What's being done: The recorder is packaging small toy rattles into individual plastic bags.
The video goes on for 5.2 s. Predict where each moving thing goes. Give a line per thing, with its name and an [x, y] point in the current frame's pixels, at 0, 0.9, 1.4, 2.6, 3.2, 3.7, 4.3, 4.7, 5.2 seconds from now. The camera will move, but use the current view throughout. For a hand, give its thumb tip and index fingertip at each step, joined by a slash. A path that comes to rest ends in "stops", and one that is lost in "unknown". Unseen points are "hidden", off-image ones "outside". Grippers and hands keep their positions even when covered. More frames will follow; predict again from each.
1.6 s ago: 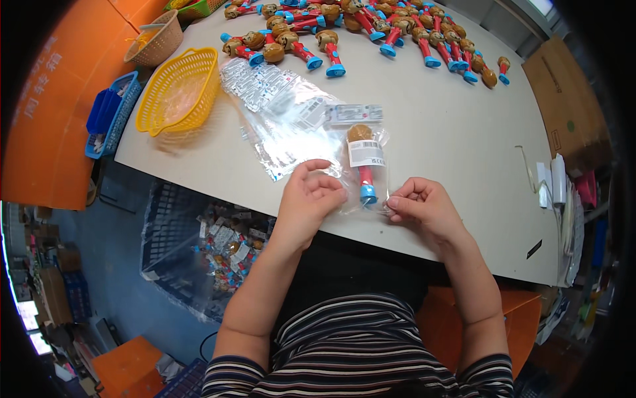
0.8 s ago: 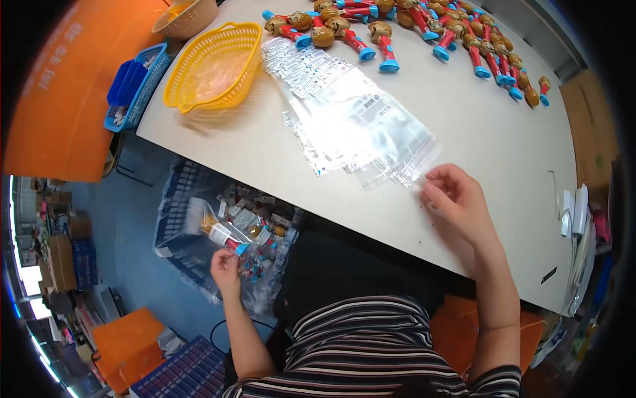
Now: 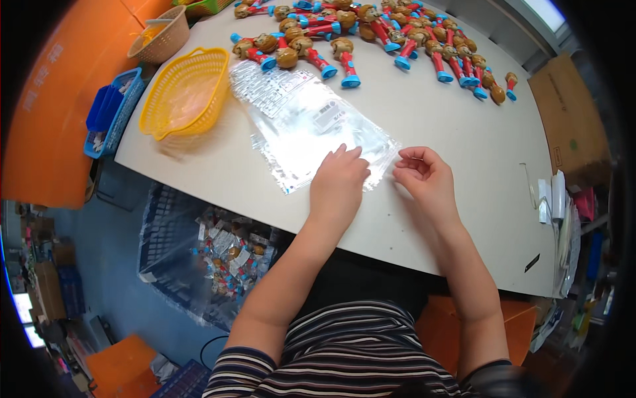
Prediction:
red toy rattle with brown head: [346, 62] [346, 62] [346, 62] [391, 170] [381, 185] [380, 165] [358, 158] [349, 160] [356, 160]
clear plastic bag with label: [333, 121] [329, 123] [317, 124] [351, 103] [334, 142] [367, 138] [348, 148] [346, 151] [353, 151]
left hand: [367, 174]/[363, 164] [360, 172]/[356, 159] [336, 177]/[335, 170] [378, 161]/[378, 156] [381, 188]/[383, 181] [388, 196]/[389, 187] [380, 208]/[380, 200] [386, 219]/[387, 206] [386, 217]/[385, 214]
right hand: [398, 167]/[402, 154] [365, 150]/[372, 168] [362, 63]/[361, 46] [398, 189]/[403, 169] [400, 210]/[401, 185] [395, 205]/[403, 195] [387, 195]/[393, 164] [397, 196]/[391, 201] [397, 196]/[391, 205]

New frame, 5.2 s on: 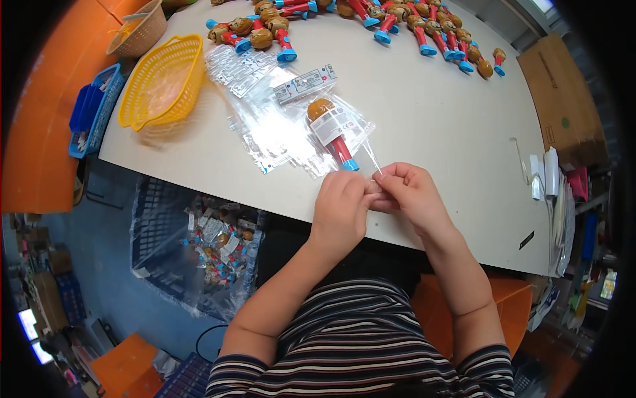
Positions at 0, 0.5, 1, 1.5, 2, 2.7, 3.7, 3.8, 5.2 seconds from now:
red toy rattle with brown head: [333, 135] [337, 128] [347, 126] [351, 122] [348, 119] [358, 133] [286, 162] [260, 172] hidden
clear plastic bag with label: [329, 125] [335, 118] [343, 116] [354, 115] [349, 109] [358, 123] [282, 152] [257, 159] hidden
left hand: [368, 193]/[367, 190] [373, 198]/[372, 185] [357, 200]/[352, 198] [155, 67]/[153, 68] [301, 165]/[315, 145] [339, 169]/[333, 173] [294, 175]/[241, 151] [266, 187]/[217, 169] [377, 171]/[358, 143]
right hand: [380, 171]/[374, 180] [378, 170]/[372, 178] [381, 164]/[377, 171] [383, 171]/[381, 178] [385, 178]/[382, 158] [389, 169]/[389, 177] [353, 180]/[360, 140] [354, 176]/[359, 140] [373, 128]/[385, 141]

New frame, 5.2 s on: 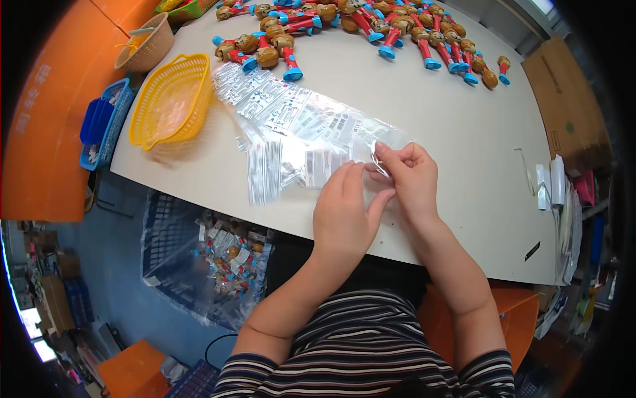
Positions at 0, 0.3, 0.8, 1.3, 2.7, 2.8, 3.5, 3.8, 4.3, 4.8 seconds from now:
red toy rattle with brown head: [393, 36] [393, 36] [393, 36] [393, 36] [384, 35] [383, 37] [385, 180] [413, 202] [393, 203] [388, 206]
clear plastic bag with label: [318, 167] [330, 144] [323, 150] [313, 141] [322, 140] [321, 138] [314, 138] [319, 134] [317, 131] [348, 135]
left hand: [380, 191]/[361, 164] [378, 186]/[364, 159] [345, 179]/[349, 166] [356, 184]/[348, 163] [343, 172]/[344, 158] [345, 172]/[347, 159] [343, 169]/[335, 156] [349, 165]/[344, 154] [357, 160]/[354, 155] [367, 163]/[367, 160]
right hand: [376, 148]/[388, 160] [380, 148]/[388, 158] [397, 157]/[396, 171] [360, 168]/[352, 168] [367, 42]/[387, 39] [363, 48]/[382, 40] [406, 198]/[401, 183] [435, 219]/[432, 203] [403, 216]/[407, 204] [401, 219]/[398, 210]

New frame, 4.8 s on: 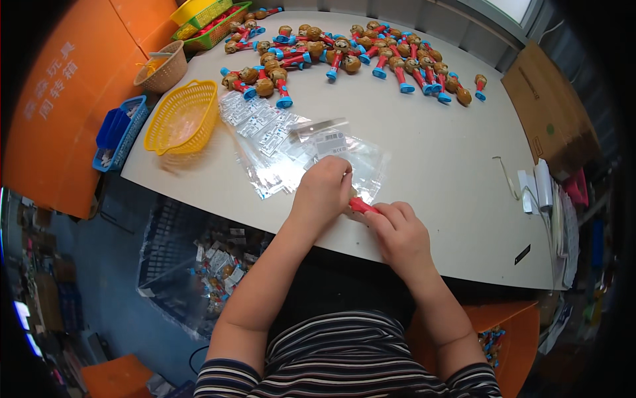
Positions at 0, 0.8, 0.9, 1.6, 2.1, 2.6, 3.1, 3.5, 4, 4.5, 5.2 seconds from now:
red toy rattle with brown head: [361, 205] [370, 193] [368, 212] [344, 178] [323, 175] [311, 167] [320, 171] [321, 172] [332, 173] [331, 172] [327, 170]
clear plastic bag with label: [328, 149] [322, 157] [322, 156] [319, 152] [317, 156] [320, 157] [334, 161] stops
left hand: [345, 173]/[345, 171] [361, 187]/[360, 183] [367, 187]/[366, 182] [339, 190]/[339, 185] [351, 196]/[352, 188] [358, 203]/[357, 196] [352, 219]/[349, 214] [353, 221]/[349, 209] [368, 232]/[369, 217] [364, 227]/[369, 218] [360, 225]/[356, 222]
right hand: [378, 223]/[373, 212] [387, 201]/[383, 199] [370, 211]/[377, 197] [382, 208]/[387, 192] [367, 209]/[370, 190] [359, 206]/[363, 191] [356, 208]/[362, 197] [372, 205]/[376, 194] [378, 211]/[376, 204] [373, 211]/[371, 202] [371, 205]/[375, 201]

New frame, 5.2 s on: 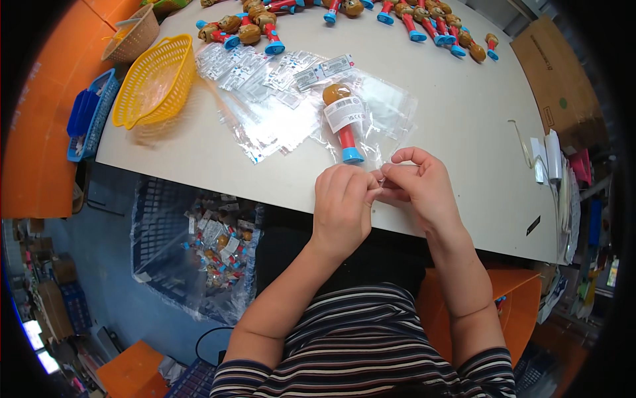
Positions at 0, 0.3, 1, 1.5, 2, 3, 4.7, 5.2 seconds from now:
left hand: [375, 189]/[372, 186] [281, 174]/[285, 179] [145, 74]/[145, 68] [344, 180]/[355, 168] [331, 175]/[328, 170] [334, 147]/[315, 136] [153, 74]/[149, 71] [333, 82]/[322, 71]
right hand: [387, 165]/[390, 161] [392, 158]/[399, 157] [393, 166]/[397, 163] [402, 170]/[401, 151] [395, 171]/[394, 168] [373, 158]/[373, 152] [341, 262]/[331, 257] [421, 167]/[416, 158]

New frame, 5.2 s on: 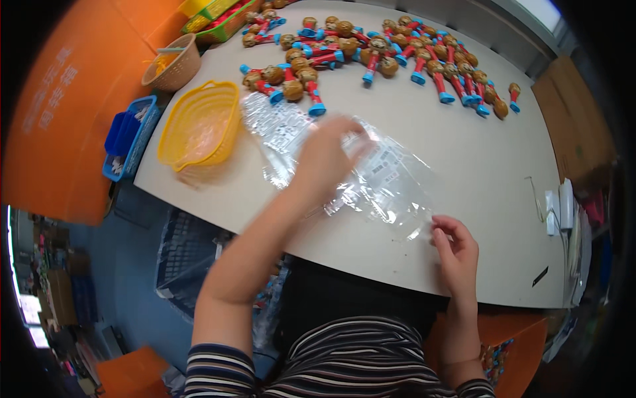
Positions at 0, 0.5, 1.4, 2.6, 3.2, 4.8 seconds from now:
red toy rattle with brown head: [439, 82] [439, 82] [439, 82] [421, 210] [419, 203] [396, 193]
clear plastic bag with label: [386, 174] [372, 164] [370, 161] [360, 167] [368, 146] [389, 180]
left hand: [367, 152]/[357, 140] [386, 207]/[377, 202] [393, 203]/[382, 182] [379, 202]/[378, 196] [387, 190]/[387, 186] [408, 237]/[409, 228]
right hand: [438, 232]/[434, 223] [408, 202]/[405, 200] [398, 184]/[400, 198] [451, 204]/[437, 205] [435, 220]/[429, 210] [413, 228]/[424, 210]

